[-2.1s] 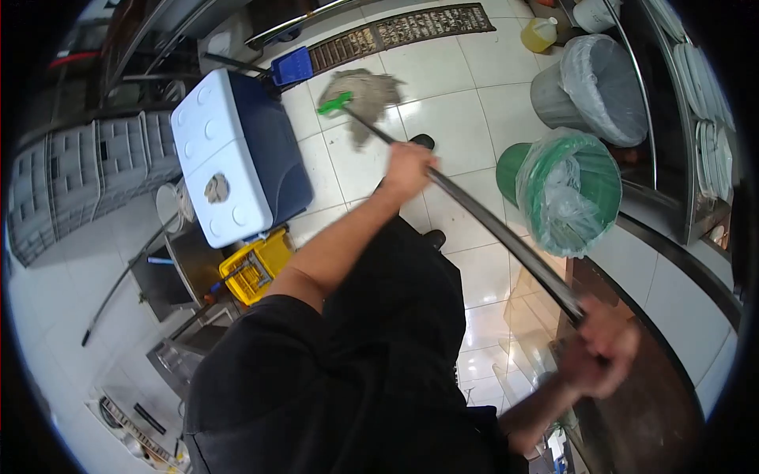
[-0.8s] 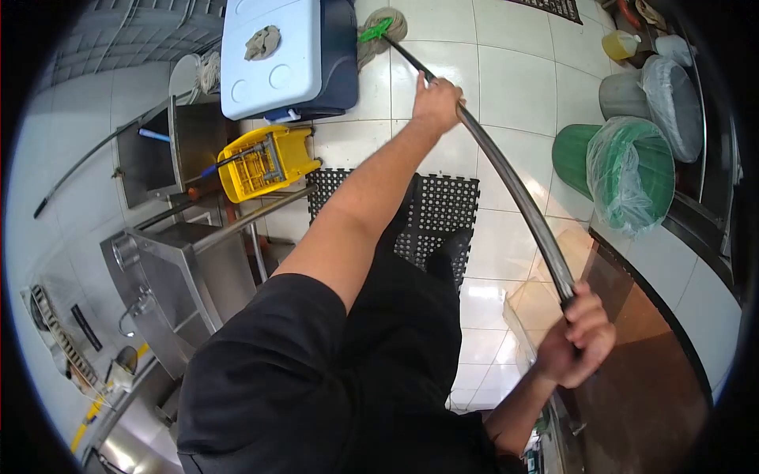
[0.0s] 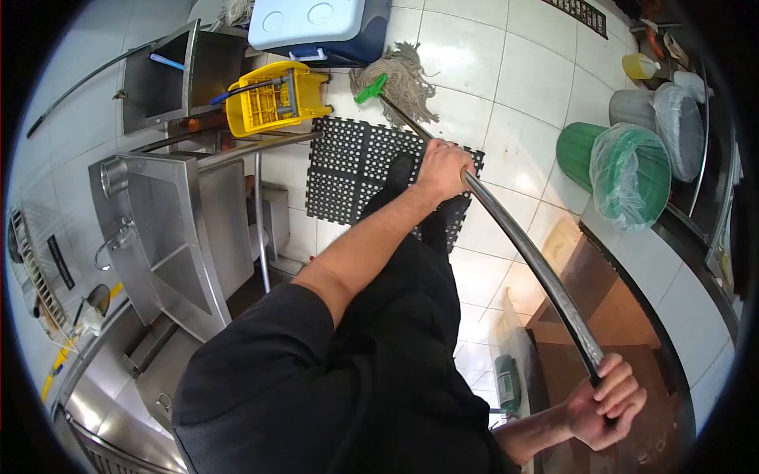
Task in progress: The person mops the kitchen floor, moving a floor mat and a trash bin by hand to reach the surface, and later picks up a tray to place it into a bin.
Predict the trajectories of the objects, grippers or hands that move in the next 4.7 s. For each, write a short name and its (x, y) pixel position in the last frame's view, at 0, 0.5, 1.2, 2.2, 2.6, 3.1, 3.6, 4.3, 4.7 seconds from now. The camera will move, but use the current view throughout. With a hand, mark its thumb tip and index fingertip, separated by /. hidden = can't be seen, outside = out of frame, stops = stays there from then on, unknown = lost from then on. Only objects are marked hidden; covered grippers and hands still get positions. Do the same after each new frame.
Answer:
string mop with green clamp and metal handle: (375, 90) (399, 94) (567, 135) (619, 204) (574, 35) (527, 40) (576, 49) (622, 287) (564, 383)
left hand: (466, 174)/(464, 175) (482, 201)/(481, 200) (572, 251)/(570, 242) (582, 305)/(580, 301) (536, 128)/(538, 125) (510, 175)/(510, 173) (536, 161)/(537, 162) (545, 238)/(538, 217) (614, 389)/(607, 374)
right hand: (633, 412)/(617, 417) (664, 435)/(644, 443) unknown

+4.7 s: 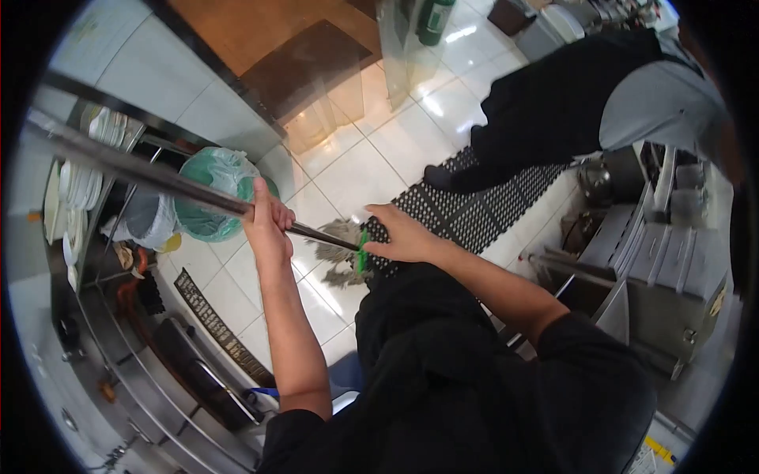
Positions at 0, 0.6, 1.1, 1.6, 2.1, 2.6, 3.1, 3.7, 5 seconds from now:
string mop with green clamp and metal handle: (326, 238) (462, 217) (566, 313) (626, 268) (653, 184) (652, 129) (637, 75) (621, 31) (596, 14)
left hand: (256, 180)/(270, 217) (503, 264)/(499, 222) (536, 318)/(533, 305) (522, 255)/(513, 250) (450, 247)/(446, 250) (513, 225)/(508, 230) (553, 89)/(547, 91) (595, 70)/(586, 61) (612, 44)/(609, 46)
right hand: (366, 248)/(367, 208) (448, 243)/(453, 259) (591, 317)/(578, 331) (638, 271)/(631, 280) (666, 195)/(662, 202) (664, 133)/(661, 140) (650, 78)/(650, 84) (659, 47)/(657, 45) (653, 15)/(652, 19)

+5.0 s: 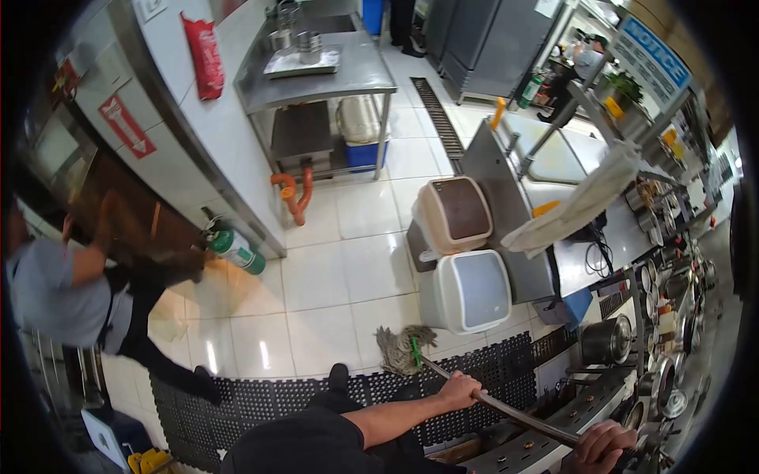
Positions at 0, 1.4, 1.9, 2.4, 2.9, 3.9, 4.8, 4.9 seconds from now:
string mop with green clamp and metal handle: (416, 353) (417, 62) (435, 57) (447, 34) (461, 41) (538, 38) (567, 74) (575, 82)
left hand: (484, 393)/(470, 396) (435, 119)/(438, 110) (456, 107)/(452, 108) (449, 81)/(451, 71) (457, 79)/(458, 79) (566, 57)/(563, 59) (564, 99)/(561, 99) (570, 105)/(568, 105)
right hand: (621, 451)/(603, 454) (436, 94)/(438, 96) (485, 48)/(483, 59) (466, 60)/(465, 61) (501, 44)/(501, 46) (591, 19)/(591, 21) (572, 58)/(571, 60) (578, 68)/(578, 69)

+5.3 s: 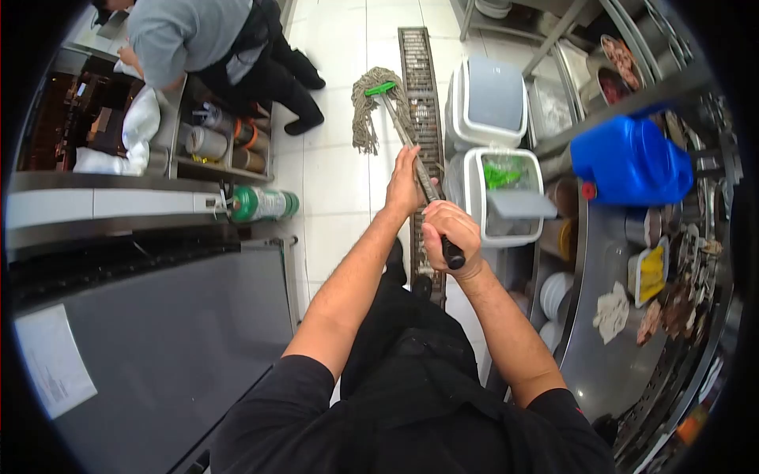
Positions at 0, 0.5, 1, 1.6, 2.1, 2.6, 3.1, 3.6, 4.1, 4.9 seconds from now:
string mop with green clamp and metal handle: (382, 91) outside outside outside outside outside outside outside outside (417, 11)
left hand: (432, 177)/(416, 145) (406, 44)/(399, 32) (392, 2)/outside outside outside outside outside outside outside outside/(469, 8)
right hand: (427, 224)/(433, 233) (393, 23)/(397, 24) outside outside outside outside outside outside outside (315, 26)/(306, 17)

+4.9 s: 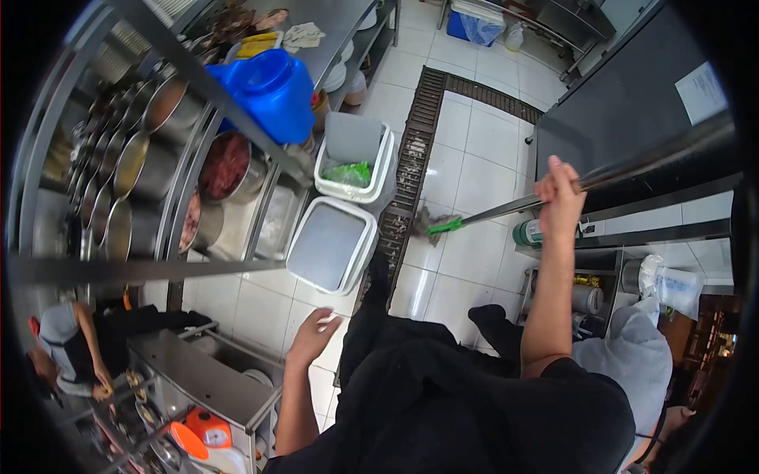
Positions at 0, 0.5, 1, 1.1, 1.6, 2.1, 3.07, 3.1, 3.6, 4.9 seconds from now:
string mop with green clamp and metal handle: (448, 225) (524, 137) (516, 79) (510, 69) (479, 5) outside outside outside outside outside
left hand: (342, 318)/(332, 310) (430, 87)/(421, 81) (428, 34)/(414, 36) (427, 24)/(414, 26) outside outside outside outside outside outside
right hand: (554, 159)/(558, 188) (621, 50)/(620, 64) outside outside outside outside outside outside outside outside

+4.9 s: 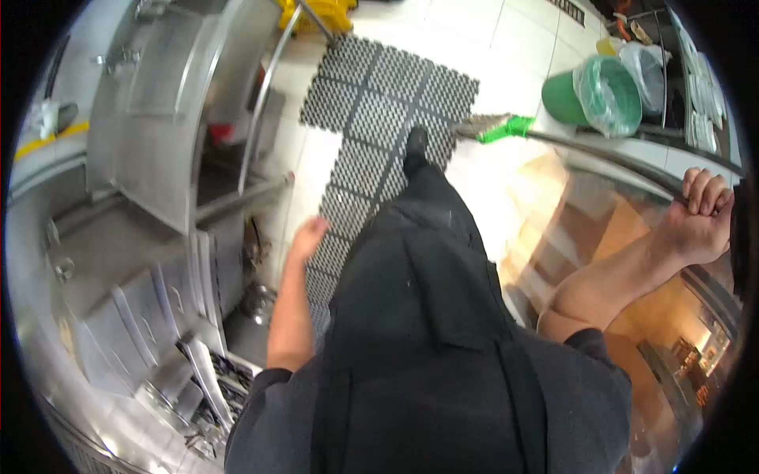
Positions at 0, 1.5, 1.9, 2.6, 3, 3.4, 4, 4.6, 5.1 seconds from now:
string mop with green clamp and metal handle: (512, 127) hidden hidden outside outside outside hidden hidden hidden
left hand: (324, 226)/(320, 227) (383, 6)/(385, 14) outside (377, 27)/(383, 36) outside outside (449, 97)/(455, 99) (460, 222)/(465, 211) (419, 398)/(420, 391)

